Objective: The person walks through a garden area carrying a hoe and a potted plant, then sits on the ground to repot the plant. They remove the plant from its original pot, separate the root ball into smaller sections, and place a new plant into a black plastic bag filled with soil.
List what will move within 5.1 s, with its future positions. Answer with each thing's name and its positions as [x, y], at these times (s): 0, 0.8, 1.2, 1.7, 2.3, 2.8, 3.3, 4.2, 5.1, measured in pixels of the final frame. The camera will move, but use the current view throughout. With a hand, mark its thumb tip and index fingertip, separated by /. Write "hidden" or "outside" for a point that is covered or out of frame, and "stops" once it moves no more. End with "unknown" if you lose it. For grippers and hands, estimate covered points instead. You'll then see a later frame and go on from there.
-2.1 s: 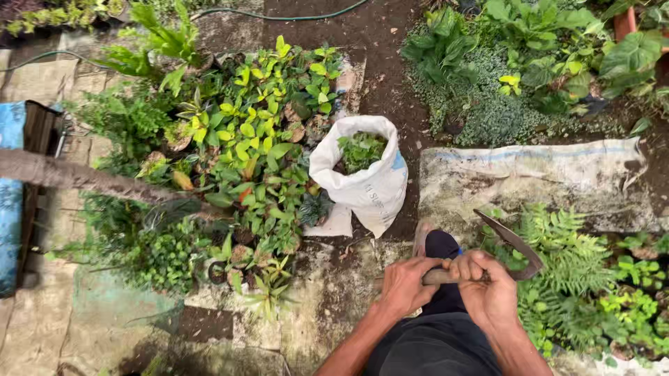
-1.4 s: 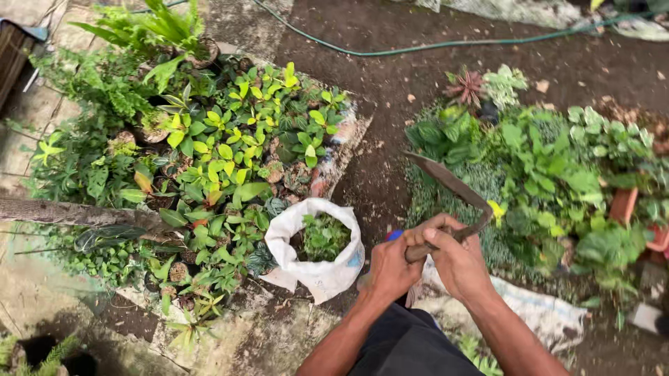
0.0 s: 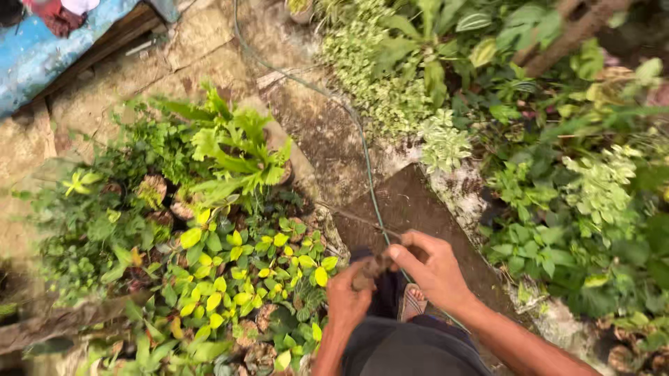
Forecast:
short wooden-handled hoe: [383, 249] outside outside outside outside outside outside outside outside
left hand: [366, 281]/[369, 261] outside outside outside outside outside outside outside outside
right hand: [395, 253]/[394, 258] outside outside outside outside outside outside outside outside

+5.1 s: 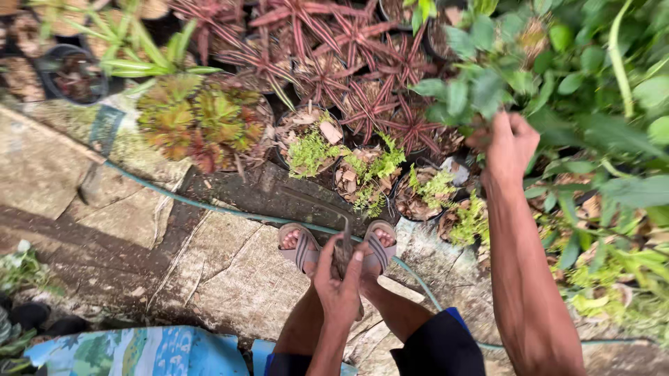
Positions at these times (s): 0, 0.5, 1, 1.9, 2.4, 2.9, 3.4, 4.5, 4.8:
short wooden-handled hoe: [345, 245] outside outside hidden hidden hidden hidden hidden hidden
leafy green plant with root ball: [481, 84] outside hidden hidden hidden hidden hidden hidden hidden
left hand: [357, 254]/[345, 235] outside unknown
right hand: [499, 111]/[489, 127] outside unknown

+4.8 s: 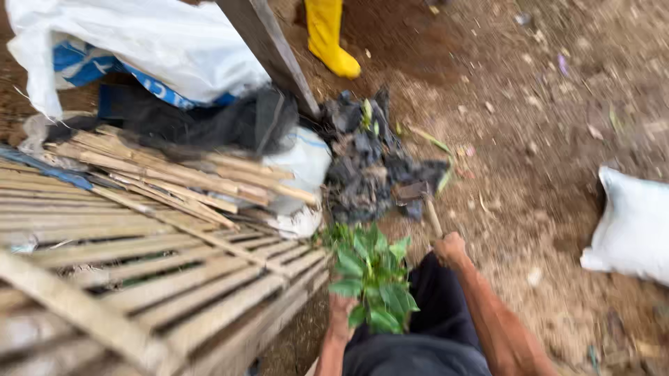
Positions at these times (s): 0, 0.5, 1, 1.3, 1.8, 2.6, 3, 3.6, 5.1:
short wooden-handled hoe: [431, 212] [352, 94] [329, 101] [332, 105] [332, 105] [332, 105] hidden hidden hidden
leafy green plant with root ball: [372, 277] [374, 255] [405, 259] [404, 255] [413, 272] outside outside outside outside
small black plastic pot: hidden hidden hidden [421, 240] [406, 285] outside outside outside outside
left hand: [340, 287]/[349, 272] [372, 239]/[374, 231] [394, 251]/[393, 242] [393, 247]/[392, 237] [431, 286]/[422, 267] outside outside outside outside
right hand: [432, 238]/[437, 248] [369, 111]/[372, 104] [350, 116]/[338, 99] [381, 117]/[360, 106] [459, 163]/[438, 160] outside outside outside outside

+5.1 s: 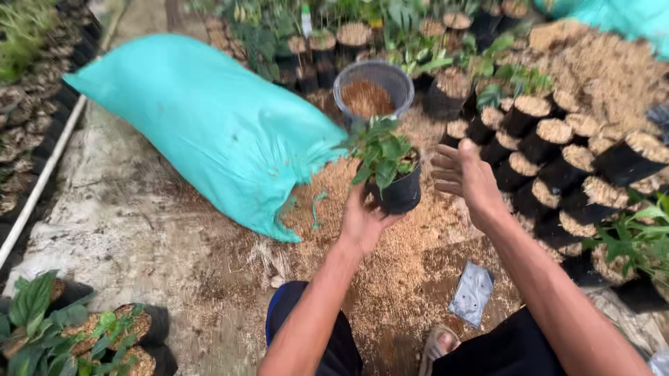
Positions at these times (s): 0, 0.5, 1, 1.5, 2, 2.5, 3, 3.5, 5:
leafy green plant with root ball: [380, 151] [347, 166] [374, 192] [407, 185] [369, 178] [341, 186] [348, 201] [361, 206] [354, 211]
small black plastic pot: [396, 188] [366, 200] [403, 199] [433, 198] [410, 187] [374, 195] [381, 211] [395, 218] [482, 245]
left hand: [359, 177]/[374, 175] [327, 197]/[345, 191] [359, 208]/[372, 197] [392, 217]/[379, 187] [380, 201]/[376, 186] [354, 192]/[364, 188] [360, 210]/[367, 211] [374, 212]/[377, 212] [346, 208]/[345, 208]
right hand: [467, 132]/[442, 142] [420, 186]/[425, 161] [425, 193]/[395, 192] [449, 194]/[423, 184] [432, 189]/[429, 173] [384, 202]/[398, 174] [388, 207]/[402, 188] [402, 214]/[417, 197] [498, 237]/[509, 241]

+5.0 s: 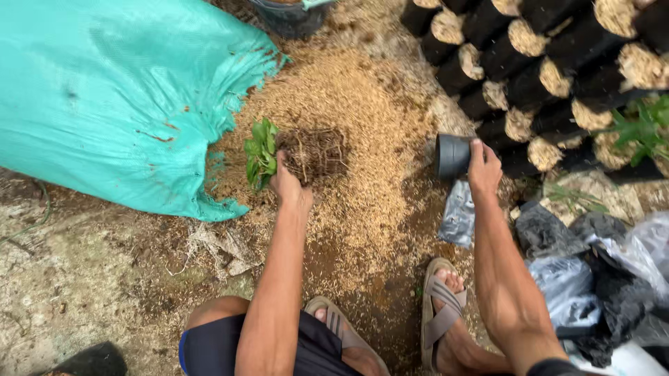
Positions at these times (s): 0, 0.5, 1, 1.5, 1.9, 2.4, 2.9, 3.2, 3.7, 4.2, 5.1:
leafy green plant with root ball: [293, 154] [297, 148] [317, 121] [314, 122] [328, 116] [339, 118] [343, 123] [346, 116] [351, 123] [353, 123] [351, 118]
small black plastic pot: [456, 156] [479, 156] [487, 171] stops
left hand: [280, 155]/[279, 151] [286, 146]/[285, 145] [305, 121]/[316, 113] [313, 125]/[311, 117] [325, 126]/[322, 120] [329, 132]/[325, 117] [335, 136]/[331, 126] [340, 135]/[336, 121] [346, 132]/[332, 115] [346, 134]/[342, 124] [350, 131]/[341, 123]
right hand: [475, 143]/[485, 141] [491, 160]/[503, 152] [352, 134]/[378, 105] [354, 137]/[361, 119] [380, 129]/[385, 121] [374, 136]/[384, 129] [374, 138]/[378, 132] [383, 127]/[391, 134] [384, 135]/[382, 134] [396, 137]/[397, 135] [423, 108]/[420, 115]

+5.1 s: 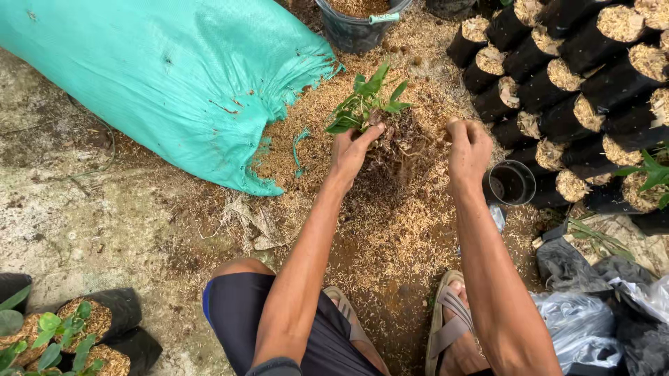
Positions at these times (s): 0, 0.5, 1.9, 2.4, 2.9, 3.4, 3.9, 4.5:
leafy green plant with root ball: [385, 120] [392, 131] [418, 105] [436, 101] [435, 105] [454, 56] [398, 95] [417, 109]
left hand: [382, 129]/[374, 125] [383, 131]/[383, 133] [401, 135]/[384, 107] [373, 123]/[382, 113] [382, 125]/[392, 128] [372, 104]/[364, 87] [409, 132]/[394, 101] [414, 137]/[410, 122]
right hand: [451, 121]/[448, 129] [408, 145]/[413, 132] [427, 129]/[426, 110] [436, 122]/[449, 100] [438, 124]/[447, 105] [460, 88]/[470, 51] [421, 111]/[418, 112] [432, 118]/[441, 81]

